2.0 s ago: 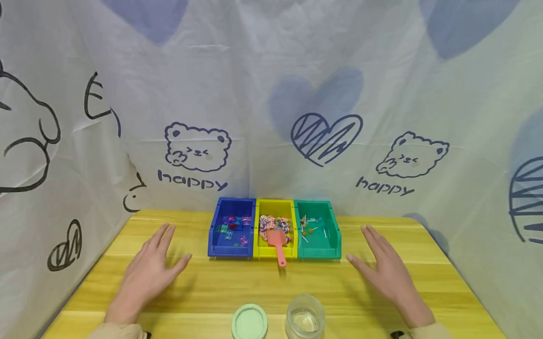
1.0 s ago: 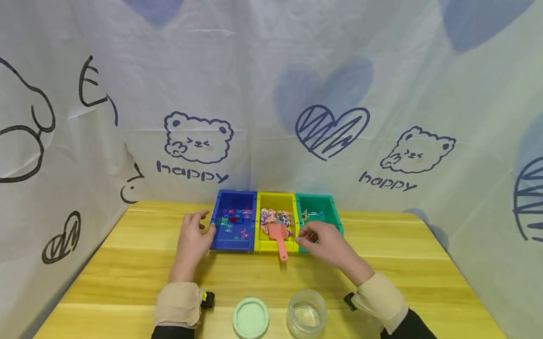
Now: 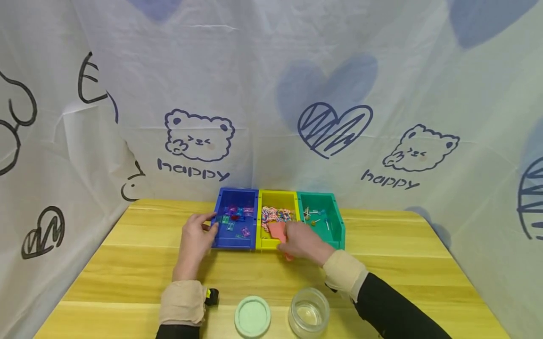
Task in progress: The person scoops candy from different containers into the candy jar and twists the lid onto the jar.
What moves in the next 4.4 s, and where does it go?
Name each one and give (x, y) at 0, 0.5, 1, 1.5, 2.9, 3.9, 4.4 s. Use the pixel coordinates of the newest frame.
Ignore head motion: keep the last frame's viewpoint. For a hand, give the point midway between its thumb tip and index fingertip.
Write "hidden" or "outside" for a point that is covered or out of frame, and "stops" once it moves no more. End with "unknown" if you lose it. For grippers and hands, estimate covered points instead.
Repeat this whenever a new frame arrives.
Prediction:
pink plastic scoop: (278, 232) (280, 232) (280, 231) (280, 226) (328, 206) (324, 234) (319, 234)
right hand: (280, 241) (284, 238) (287, 237) (289, 227) (335, 209) (331, 229) (324, 229)

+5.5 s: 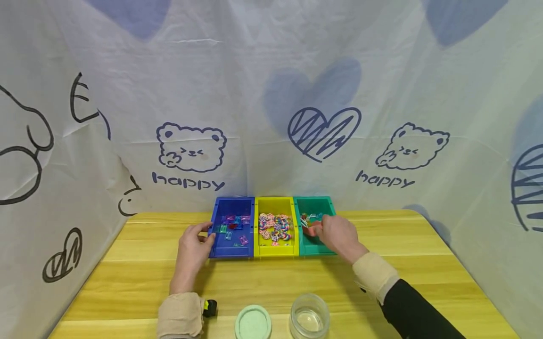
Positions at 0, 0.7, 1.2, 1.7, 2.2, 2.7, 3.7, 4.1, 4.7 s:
pink plastic scoop: (313, 230) (312, 225) (311, 222) stops
right hand: (316, 226) (316, 222) (314, 219) (313, 218) (315, 214) (313, 210) (312, 208) (310, 208) (314, 210)

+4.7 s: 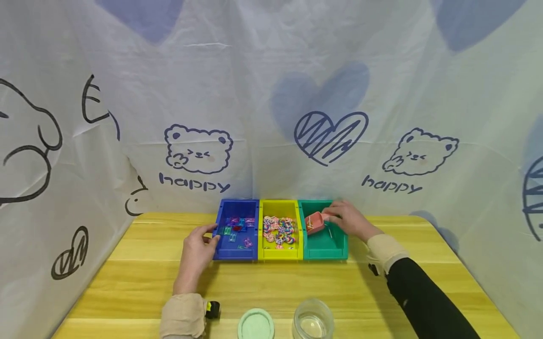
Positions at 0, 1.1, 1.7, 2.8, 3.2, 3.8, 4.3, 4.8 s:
pink plastic scoop: (316, 222) (321, 226) (322, 227) (327, 220) (326, 219) (324, 235) (328, 246) (332, 259)
bunch of small orange lollipops: (311, 224) (312, 228) (313, 226) (316, 217) (314, 215) (314, 235) (316, 248) (319, 264)
left hand: (218, 227) (219, 227) (219, 227) (219, 227) (219, 227) (223, 221) (259, 233) (294, 271)
right hand: (319, 214) (328, 218) (330, 220) (336, 217) (339, 218) (335, 231) (338, 238) (341, 248)

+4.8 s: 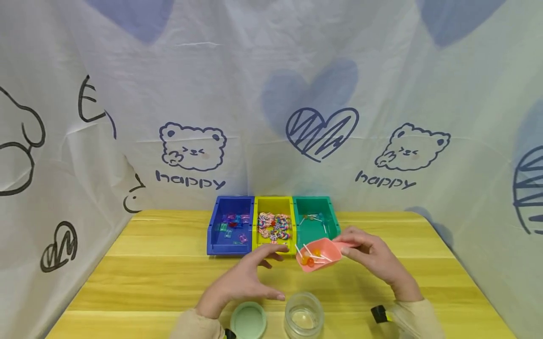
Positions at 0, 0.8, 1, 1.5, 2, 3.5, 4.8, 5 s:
pink plastic scoop: (322, 253) (322, 280) (321, 286) (321, 292) (319, 294) (315, 261) (290, 231) (290, 230)
bunch of small orange lollipops: (311, 258) (310, 287) (310, 293) (310, 300) (307, 310) (304, 317) stops
left hand: (285, 265) (296, 302) (297, 303) (296, 302) (295, 303) (283, 272) (210, 217) (211, 219)
right hand: (331, 242) (329, 262) (328, 267) (327, 273) (325, 276) (327, 253) (302, 228) (300, 226)

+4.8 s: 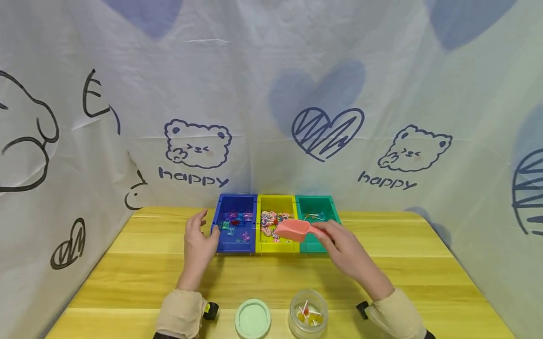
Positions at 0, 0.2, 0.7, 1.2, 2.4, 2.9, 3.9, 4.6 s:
pink plastic scoop: (295, 230) (295, 229) (286, 229) (283, 231) (283, 232) (282, 232) (280, 229) (280, 225)
right hand: (307, 227) (305, 224) (294, 222) (288, 223) (288, 226) (285, 229) (283, 227) (282, 224)

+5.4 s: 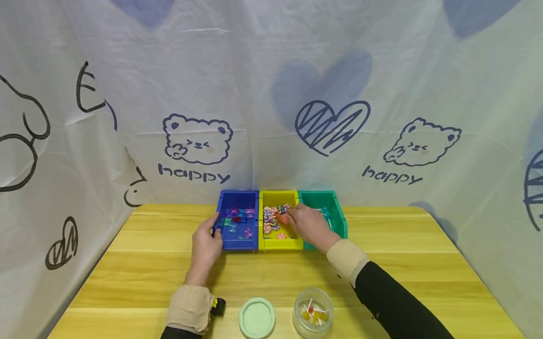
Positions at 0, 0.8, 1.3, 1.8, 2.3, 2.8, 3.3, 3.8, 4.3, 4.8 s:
right hand: (284, 215) (283, 215) (281, 210) (282, 209) (282, 208) (281, 208) (284, 210) (282, 205) stops

